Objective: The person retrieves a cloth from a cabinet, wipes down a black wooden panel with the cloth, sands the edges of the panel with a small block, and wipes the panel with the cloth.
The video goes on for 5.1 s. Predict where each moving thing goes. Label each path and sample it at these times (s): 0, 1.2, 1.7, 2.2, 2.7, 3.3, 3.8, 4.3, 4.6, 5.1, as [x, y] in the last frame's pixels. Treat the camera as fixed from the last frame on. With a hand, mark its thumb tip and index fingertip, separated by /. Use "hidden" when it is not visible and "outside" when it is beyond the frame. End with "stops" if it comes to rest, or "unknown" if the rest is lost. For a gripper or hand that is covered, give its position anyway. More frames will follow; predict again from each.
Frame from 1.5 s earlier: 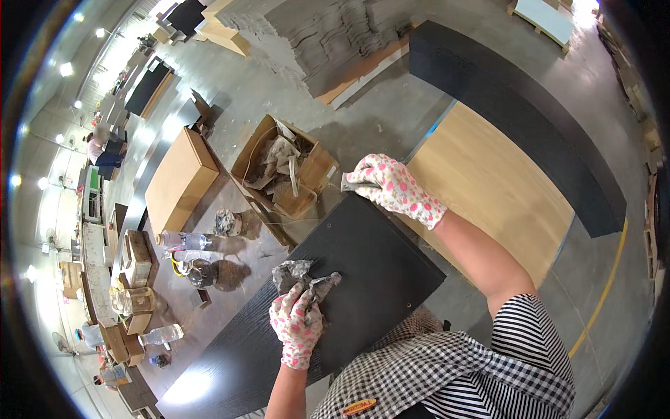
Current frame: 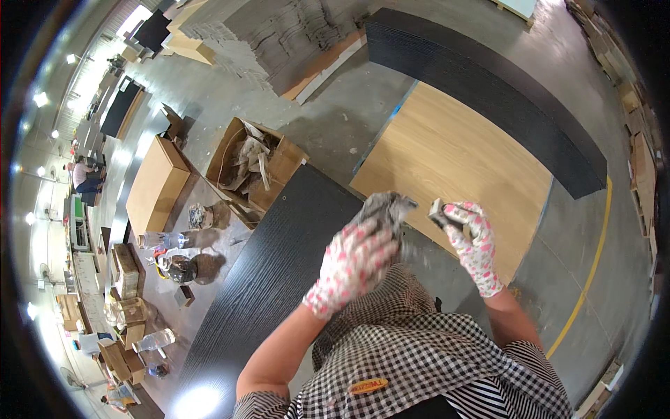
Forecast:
crumpled gray cloth: [383, 213] [303, 326] [281, 345] [259, 368] [248, 382] [232, 396] [226, 406] [224, 410] [224, 416] outside
small gray sanding block: [441, 214] [362, 280] [316, 338] [292, 360] [261, 388] [274, 375] [257, 393] [242, 396] [224, 409] [214, 414]
left hand: [382, 269]/[394, 245] [310, 363]/[312, 350] [301, 374]/[298, 364] [277, 391]/[273, 386] [262, 404]/[260, 399] [250, 413]/[246, 407] outside/[237, 416] outside outside outside
right hand: [444, 229]/[448, 212] [368, 295]/[363, 284] [324, 340]/[327, 337] [300, 368]/[297, 365] [265, 392]/[266, 391] [280, 380]/[274, 377] [260, 395]/[259, 395] [244, 398]/[244, 398] [229, 412]/[226, 410] [220, 418]/[216, 416]

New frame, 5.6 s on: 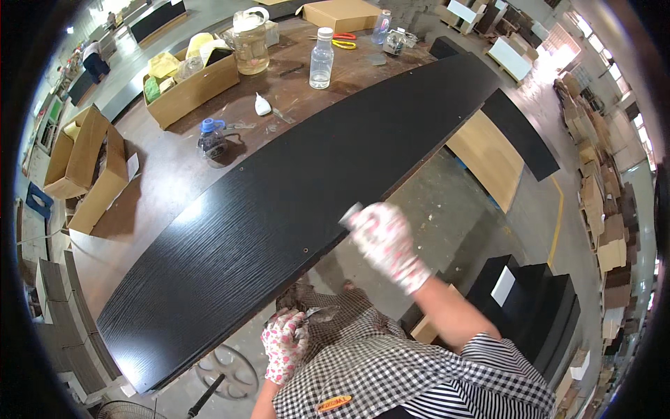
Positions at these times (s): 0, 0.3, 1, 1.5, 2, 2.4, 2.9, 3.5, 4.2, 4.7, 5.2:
crumpled gray cloth: [295, 299] [306, 309] [294, 321] [241, 351] [232, 359] [216, 372] [215, 374] [214, 377] [200, 377] [178, 387] [136, 363]
small gray sanding block: [352, 217] [430, 155] [290, 269] [219, 329] [188, 351] [174, 364] [145, 380] [153, 383] [108, 323] [100, 295] [135, 257]
left hand: [305, 330]/[301, 316] [313, 337]/[313, 324] [309, 347]/[307, 336] [253, 373]/[250, 362] [249, 381]/[246, 370] [239, 386]/[234, 377] [236, 392]/[225, 381] [222, 387]/[217, 379] [209, 387]/[202, 381] [178, 394]/[174, 391] [151, 371]/[140, 364]
right hand: [360, 227]/[361, 225] [431, 159]/[433, 157] [297, 281]/[291, 271] [229, 342]/[222, 332] [201, 364]/[188, 356] [187, 374]/[171, 368] [155, 387]/[143, 382] [166, 388]/[152, 386] [112, 324]/[110, 325] [105, 301]/[102, 298] [136, 263]/[138, 260]

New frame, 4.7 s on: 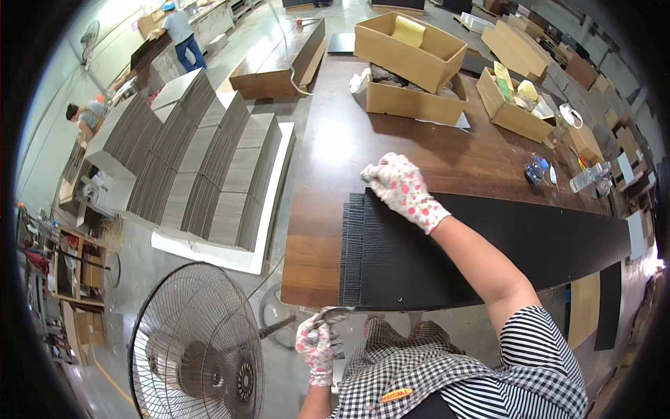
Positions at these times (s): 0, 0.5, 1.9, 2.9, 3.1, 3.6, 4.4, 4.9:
crumpled gray cloth: [331, 318] [378, 273] [467, 245] [516, 230] [538, 221] [541, 218] [552, 217] [567, 221]
small gray sanding block: [370, 174] [460, 188] [521, 200] [558, 206] [587, 210] [596, 210] [594, 207] [609, 215]
left hand: [323, 326]/[317, 319] [392, 292]/[398, 277] [470, 247]/[471, 241] [515, 229]/[519, 221] [538, 220]/[541, 209] [540, 215]/[543, 209] [551, 218]/[556, 211] [565, 220]/[569, 213]
right hand: [371, 184]/[368, 178] [459, 194]/[457, 192] [523, 206]/[520, 206] [559, 214]/[558, 211] [584, 215]/[582, 213] [592, 213]/[591, 213] [592, 213]/[590, 210] [607, 217]/[605, 217]

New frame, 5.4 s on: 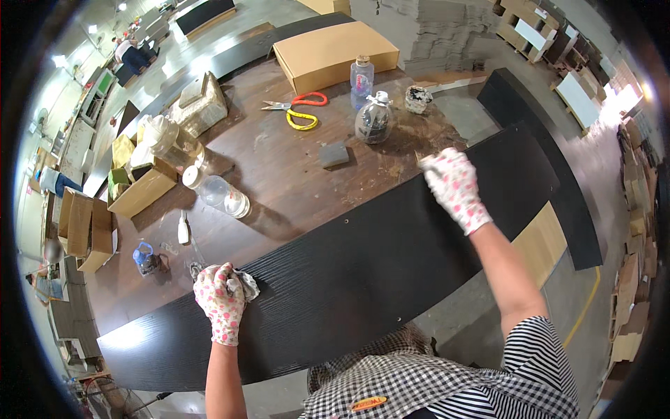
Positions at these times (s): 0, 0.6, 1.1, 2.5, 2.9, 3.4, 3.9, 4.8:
crumpled gray cloth: [230, 281] [273, 260] [330, 232] [370, 211] [395, 201] [311, 363] [343, 340] [362, 326]
small gray sanding block: [427, 163] [400, 175] [457, 143] [412, 94] [418, 98] stops
long black wooden panel: [288, 309] [288, 309] [288, 309] [288, 309] [288, 309] [283, 245] [284, 237] [280, 255]
left hand: [230, 278]/[229, 268] [271, 258]/[271, 248] [328, 229]/[326, 219] [366, 206]/[364, 196] [416, 199]/[408, 182] [314, 365]/[306, 361] [319, 337]/[331, 332] [337, 319]/[351, 320]
right hand: [429, 171]/[426, 170] [406, 181]/[408, 182] [460, 150]/[459, 148] [422, 105]/[417, 93] [425, 156]/[416, 141] [351, 187]/[340, 174] [352, 205]/[348, 194] [341, 188]/[347, 186]

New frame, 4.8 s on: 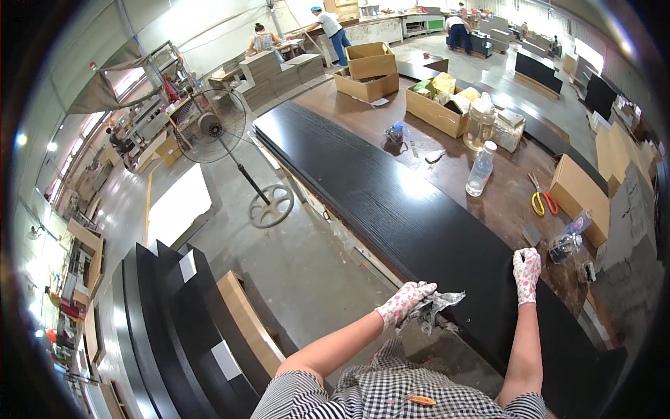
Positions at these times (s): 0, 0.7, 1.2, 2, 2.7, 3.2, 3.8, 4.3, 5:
crumpled gray cloth: [431, 309] [426, 341] [394, 306] [467, 230] [476, 207] [485, 228] [513, 334] [434, 244] [550, 329]
long black wooden panel: [431, 243] [420, 252] [418, 240] [431, 241] [433, 229] [430, 262] [451, 273] [451, 273] [461, 275]
left hand: [436, 284]/[433, 299] [429, 320]/[429, 330] [393, 277]/[389, 286] [484, 227]/[482, 201] [495, 209]/[483, 200] [486, 221]/[482, 211] [501, 371]/[522, 362] [427, 258]/[442, 240] [533, 341]/[549, 327]
right hand: [516, 253]/[518, 257] [455, 378]/[475, 337] [477, 380]/[487, 351] [569, 320]/[588, 303] [560, 276]/[561, 278] [549, 303]/[557, 291] [541, 359]/[550, 350] [531, 361]/[542, 352] [574, 407]/[570, 411]

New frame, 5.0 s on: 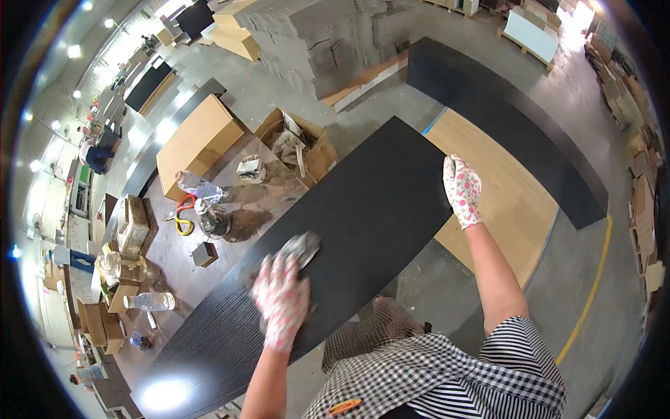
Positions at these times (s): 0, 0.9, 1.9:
crumpled gray cloth: [295, 256] [372, 239] [317, 274]
long black wooden panel: [256, 302] [246, 313] [246, 313]
left hand: [303, 284]/[290, 259] [348, 240]/[353, 219] [325, 286]/[317, 263]
right hand: [447, 160]/[453, 160] [395, 231]/[392, 220] [328, 260]/[325, 256]

